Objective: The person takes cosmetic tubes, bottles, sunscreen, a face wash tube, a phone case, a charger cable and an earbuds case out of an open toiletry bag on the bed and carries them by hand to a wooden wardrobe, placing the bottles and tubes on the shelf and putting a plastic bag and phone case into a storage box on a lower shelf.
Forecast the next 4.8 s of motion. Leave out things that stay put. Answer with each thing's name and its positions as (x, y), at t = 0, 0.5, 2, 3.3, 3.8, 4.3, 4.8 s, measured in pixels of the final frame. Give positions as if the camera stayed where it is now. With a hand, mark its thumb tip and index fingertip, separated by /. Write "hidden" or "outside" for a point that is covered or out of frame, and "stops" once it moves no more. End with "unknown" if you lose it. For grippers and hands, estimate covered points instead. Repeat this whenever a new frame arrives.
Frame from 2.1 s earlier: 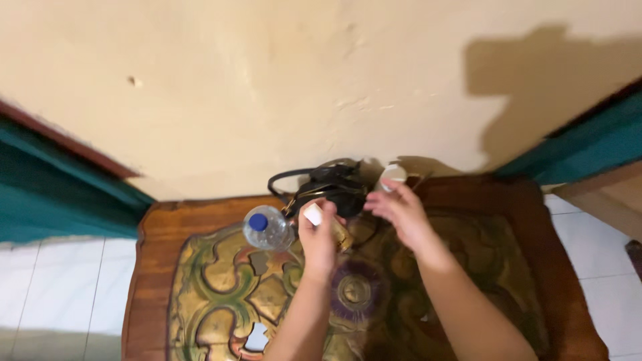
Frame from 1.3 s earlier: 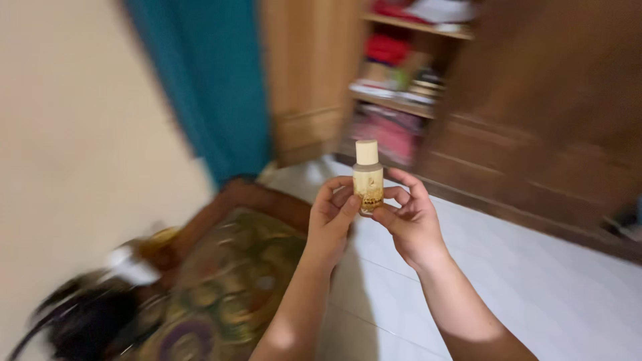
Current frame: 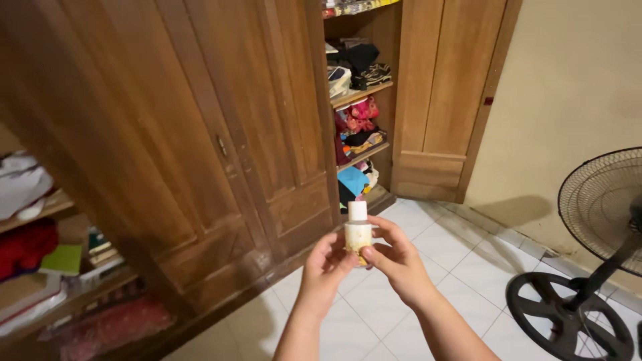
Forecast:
small clear bottle with white cap and yellow label: (358, 233) (376, 153) (353, 33) (283, 11) (279, 7) outside outside
left hand: (355, 256)/(351, 233) (371, 166)/(368, 151) (348, 39)/(342, 26) (311, 28)/(307, 9) (310, 27)/(306, 8) (304, 24)/(300, 7) (304, 61)/(296, 45)
right hand: (367, 251)/(368, 221) (379, 157)/(381, 141) (355, 21)/(352, 12) outside outside outside (302, 57)/(301, 47)

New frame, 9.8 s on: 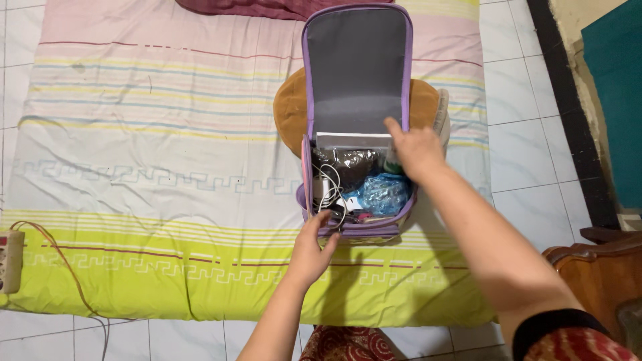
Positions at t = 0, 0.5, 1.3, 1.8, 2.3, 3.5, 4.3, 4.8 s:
white and green Himalaya neem tube: (392, 161) (402, 217) outside outside hidden hidden hidden hidden
left hand: (338, 235)/(328, 210) (417, 269)/(412, 229) (521, 314)/(412, 327) unknown
right hand: (405, 143)/(388, 118) (418, 182)/(449, 110) outside outside unknown

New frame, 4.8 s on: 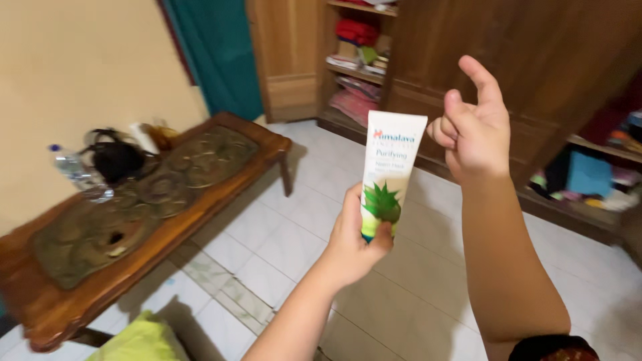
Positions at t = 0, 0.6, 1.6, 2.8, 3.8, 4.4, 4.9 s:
white and green Himalaya neem tube: (388, 174) outside outside outside outside outside outside
left hand: (388, 228)/(378, 185) outside/(632, 150) outside outside outside outside outside
right hand: (453, 94)/(463, 63) (623, 185)/(614, 159) outside outside outside outside outside

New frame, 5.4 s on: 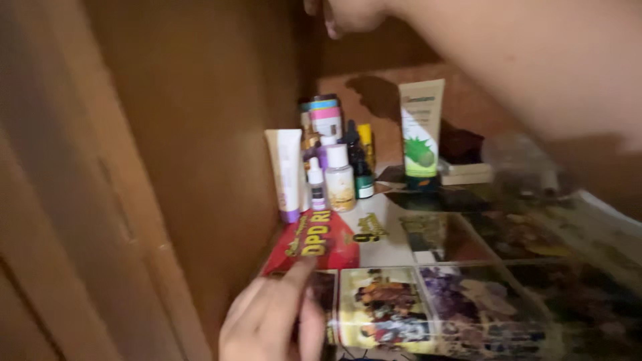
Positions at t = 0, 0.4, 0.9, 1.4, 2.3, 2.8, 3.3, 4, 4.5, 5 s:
white and green Himalaya neem tube: (421, 134) (421, 134) (421, 134) (421, 134) (421, 134) (412, 132) (361, 123) (353, 127) stops
slim yellow cosmetic tube: (366, 142) (366, 142) (350, 126) (352, 137) (343, 136) (343, 136) (343, 136) (343, 136) (343, 136) hidden
left hand: (304, 290)/(308, 259) (301, 304)/(307, 262) (292, 313)/(300, 282) (303, 314)/(312, 279) (298, 318)/(310, 279) (292, 336)/(299, 288) (295, 345)/(299, 292) (302, 326)/(303, 283) (311, 300)/(314, 275) (318, 278)/(322, 256)

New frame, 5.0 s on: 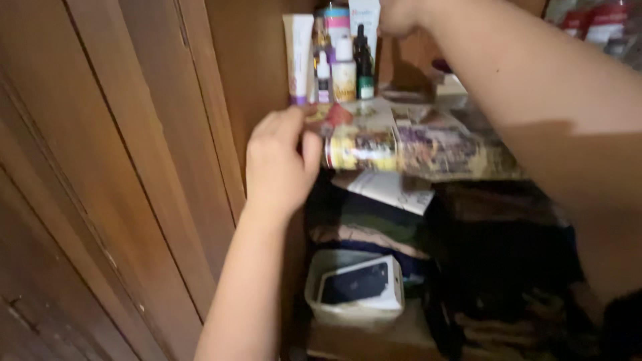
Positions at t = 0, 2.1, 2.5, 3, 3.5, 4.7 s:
right hand: (382, 46)/(390, 32) outside unknown

